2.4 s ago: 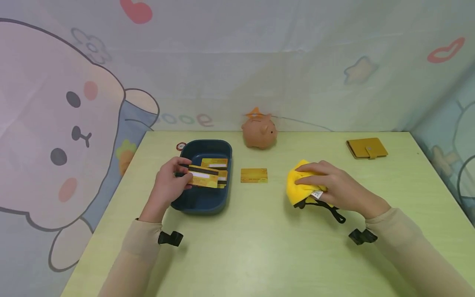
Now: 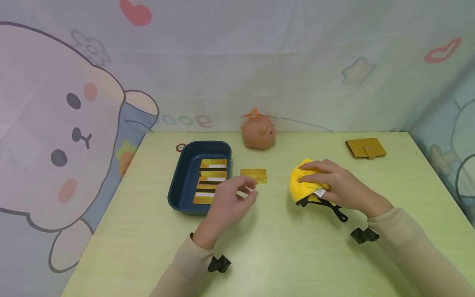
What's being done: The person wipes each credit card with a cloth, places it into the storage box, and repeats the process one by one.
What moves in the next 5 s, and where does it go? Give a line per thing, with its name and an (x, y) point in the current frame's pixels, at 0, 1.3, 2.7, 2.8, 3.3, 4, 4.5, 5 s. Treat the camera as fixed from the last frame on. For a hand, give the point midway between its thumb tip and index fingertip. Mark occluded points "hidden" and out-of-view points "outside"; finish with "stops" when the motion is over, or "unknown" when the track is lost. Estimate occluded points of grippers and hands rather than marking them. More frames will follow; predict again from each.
gold credit card: (254, 176) (261, 185) (269, 193) (268, 192) (270, 189) (267, 187) stops
yellow cleaning cloth: (307, 182) (302, 182) (302, 182) (302, 182) (300, 183) (288, 182) (281, 182) (280, 183)
left hand: (255, 186) (256, 182) (261, 191) (261, 190) (261, 183) (263, 181) stops
right hand: (302, 183) (298, 182) (297, 183) (297, 184) (295, 184) (283, 183) (275, 183) (275, 184)

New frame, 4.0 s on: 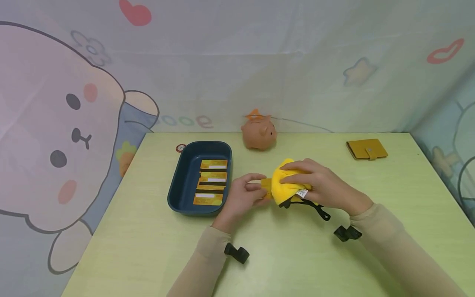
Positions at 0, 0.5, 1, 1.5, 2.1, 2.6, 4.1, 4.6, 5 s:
gold credit card: (267, 188) (265, 188) (264, 188) (262, 187) (263, 187) (263, 182) (267, 175) (266, 178) (258, 180)
yellow cleaning cloth: (288, 183) (281, 183) (281, 184) (281, 185) (289, 184) (300, 185) (305, 180) (294, 175) (277, 178)
left hand: (264, 182) (265, 180) (264, 180) (260, 181) (253, 180) (247, 178) (253, 179) (253, 175) (258, 178)
right hand: (284, 185) (275, 185) (275, 185) (276, 187) (286, 184) (298, 183) (299, 181) (288, 179) (271, 184)

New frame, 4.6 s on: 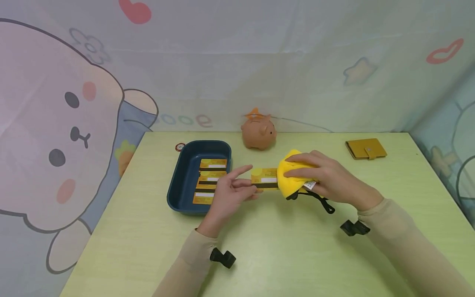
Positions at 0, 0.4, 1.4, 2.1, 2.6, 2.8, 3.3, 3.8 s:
gold credit card: (266, 177) (258, 179) (258, 180) (259, 181) (245, 179) (227, 171) (205, 183) (208, 193)
yellow cleaning cloth: (294, 175) (277, 178) (279, 181) (286, 182) (299, 179) (307, 179) (320, 179) (331, 184)
left hand: (252, 175) (258, 177) (252, 178) (246, 179) (230, 173) (213, 167) (194, 174) (200, 182)
right hand: (288, 178) (270, 183) (273, 187) (281, 184) (297, 179) (305, 180) (314, 181) (323, 183)

